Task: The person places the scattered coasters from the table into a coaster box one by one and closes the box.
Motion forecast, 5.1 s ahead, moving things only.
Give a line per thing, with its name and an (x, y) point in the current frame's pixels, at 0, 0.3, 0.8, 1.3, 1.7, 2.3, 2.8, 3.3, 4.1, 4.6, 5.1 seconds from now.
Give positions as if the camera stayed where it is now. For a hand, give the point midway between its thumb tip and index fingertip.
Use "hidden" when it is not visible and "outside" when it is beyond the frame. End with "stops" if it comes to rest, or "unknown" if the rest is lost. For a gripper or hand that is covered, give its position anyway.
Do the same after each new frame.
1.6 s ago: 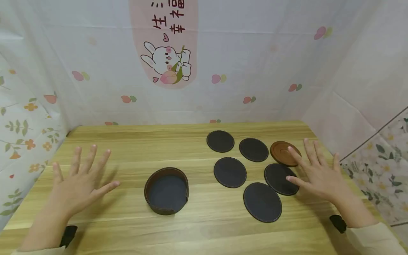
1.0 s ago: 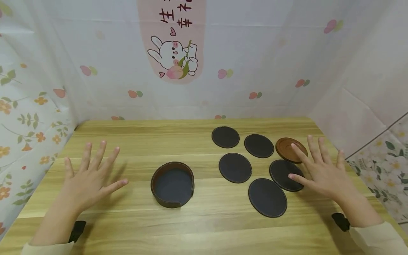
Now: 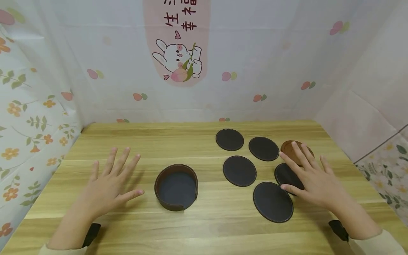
black round coaster: (273, 202) (273, 202) (273, 202) (273, 202) (273, 202) (273, 203) (271, 202) (267, 199) (244, 192) (225, 185) (205, 183)
left hand: (143, 173) (150, 175) (161, 180) (168, 184) stops
right hand: (284, 170) (279, 175) (272, 184) (268, 195) (269, 205) (270, 210) (268, 208) (264, 203) (241, 196) (222, 190) (202, 188)

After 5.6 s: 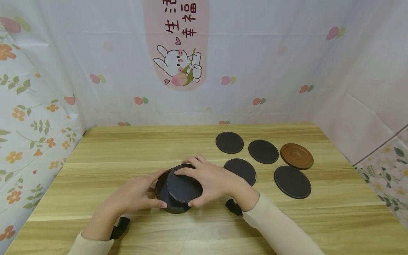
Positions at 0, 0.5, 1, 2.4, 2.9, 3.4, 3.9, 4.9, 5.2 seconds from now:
black round coaster: (186, 184) (176, 186) (175, 188) (178, 192) stops
right hand: (183, 189) (175, 191) (174, 193) (226, 176) (236, 177) (237, 178) (236, 178) stops

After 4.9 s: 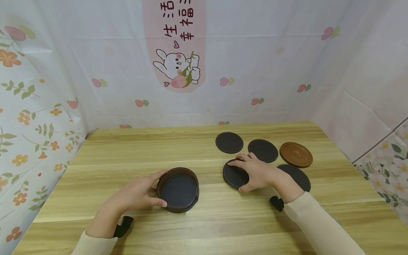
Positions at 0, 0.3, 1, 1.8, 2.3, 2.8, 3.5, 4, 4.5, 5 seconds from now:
black round coaster: (238, 174) (236, 174) (224, 175) (198, 178) (180, 184) (175, 188) (179, 191) stops
right hand: (236, 178) (233, 178) (221, 179) (196, 183) (179, 190) (173, 193) (187, 188) (213, 177) (242, 166) (276, 171)

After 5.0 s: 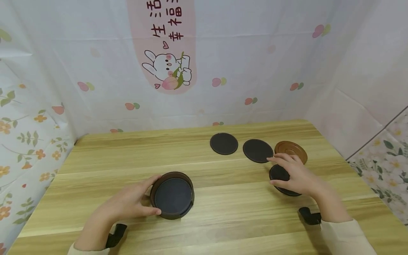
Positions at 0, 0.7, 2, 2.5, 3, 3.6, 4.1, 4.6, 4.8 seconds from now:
black round coaster: (284, 179) (286, 180) (276, 179) (265, 178) (248, 177) (232, 176) (211, 179) (190, 186) (182, 189)
right hand: (271, 171) (282, 183) (275, 182) (263, 180) (247, 179) (230, 178) (209, 182) (188, 190) (181, 194)

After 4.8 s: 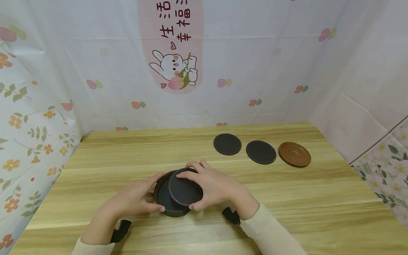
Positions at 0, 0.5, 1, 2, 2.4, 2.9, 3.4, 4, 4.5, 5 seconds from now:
black round coaster: (187, 187) (175, 190) stops
right hand: (185, 192) (174, 196) (175, 195) (210, 168) (220, 160) (224, 151) (225, 144) stops

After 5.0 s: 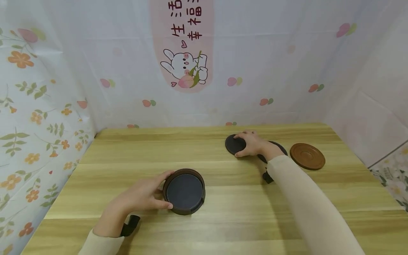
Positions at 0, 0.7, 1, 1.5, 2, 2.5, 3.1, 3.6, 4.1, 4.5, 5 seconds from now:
black round coaster: (237, 145) (238, 149) (237, 150) (231, 150) (225, 150) (215, 157) (200, 172) (190, 181) (183, 187) (182, 188) (183, 191)
right hand: (237, 146) (238, 150) (236, 151) (231, 152) (224, 154) (214, 163) (200, 178) (190, 189) (183, 194) stops

